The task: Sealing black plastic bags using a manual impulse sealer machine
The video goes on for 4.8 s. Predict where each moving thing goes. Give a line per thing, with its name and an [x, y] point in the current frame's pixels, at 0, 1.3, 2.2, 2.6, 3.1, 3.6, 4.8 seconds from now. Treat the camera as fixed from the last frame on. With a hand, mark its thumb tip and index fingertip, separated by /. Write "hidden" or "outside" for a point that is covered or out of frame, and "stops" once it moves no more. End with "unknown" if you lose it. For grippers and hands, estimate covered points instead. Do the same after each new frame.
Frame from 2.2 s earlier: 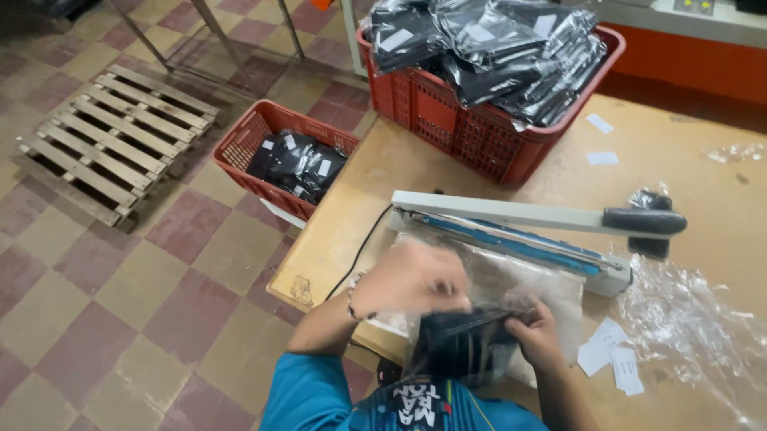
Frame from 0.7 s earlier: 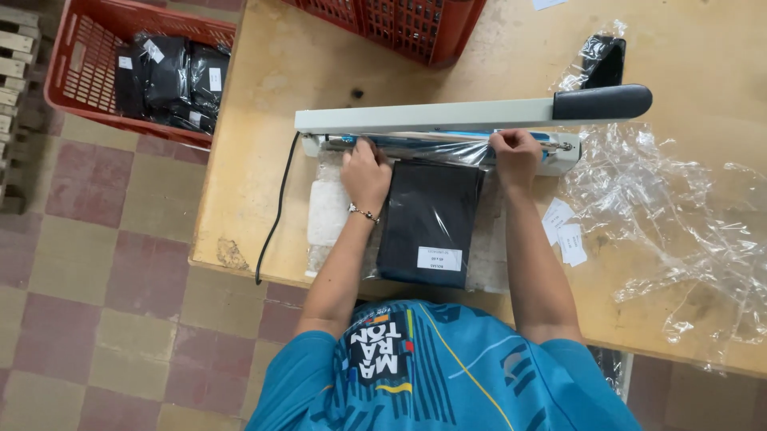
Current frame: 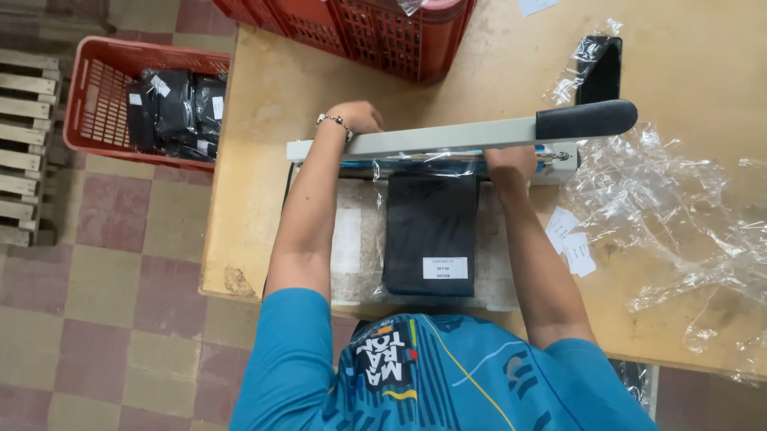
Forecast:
impulse sealer with black-handled lever: [453, 144] [431, 158] [434, 159] stops
left hand: [388, 136]/[385, 129] [365, 149]/[353, 160] [384, 214]/[381, 222] [411, 209]/[401, 212] [407, 216]/[397, 207] [405, 219]/[392, 212] [402, 218]/[391, 211]
right hand: [488, 143]/[496, 160] [436, 142]/[461, 131] [428, 145]/[455, 129] [428, 146]/[457, 132] [429, 145]/[458, 132] [431, 146]/[460, 133] [435, 147]/[461, 135]

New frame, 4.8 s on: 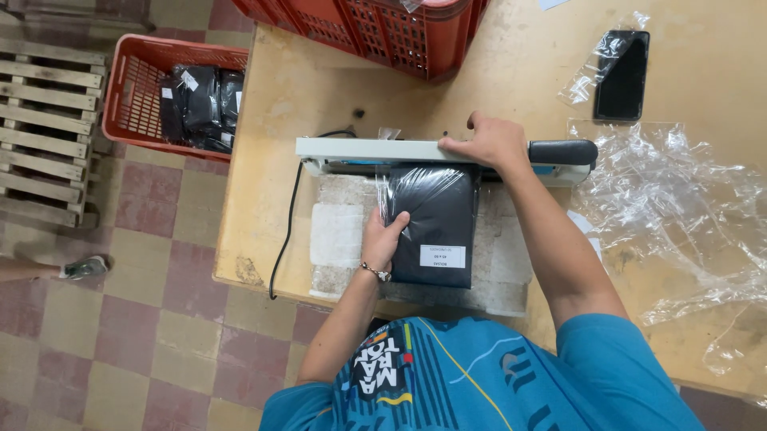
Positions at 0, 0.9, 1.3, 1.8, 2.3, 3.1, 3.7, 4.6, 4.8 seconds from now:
black bags in clear labeled packet: [431, 224] [430, 225] [429, 225] [429, 224] [425, 225] [395, 270] [407, 283] [161, 168] hidden
clear plastic offcut strip: hidden hidden hidden hidden hidden [433, 196] [607, 160] outside hidden
left hand: [406, 214]/[396, 205] [407, 213]/[397, 207] [403, 214]/[393, 208] [404, 211]/[393, 207] [417, 204]/[394, 194] [374, 266]/[365, 247] [377, 279]/[371, 253] [249, 222]/[204, 230] [308, 224]/[321, 239]
right hand: [442, 142]/[471, 130] [441, 142]/[471, 129] [441, 142]/[470, 129] [441, 142]/[470, 129] [441, 143]/[470, 111] [437, 205]/[449, 187] [612, 142]/[587, 171] outside outside

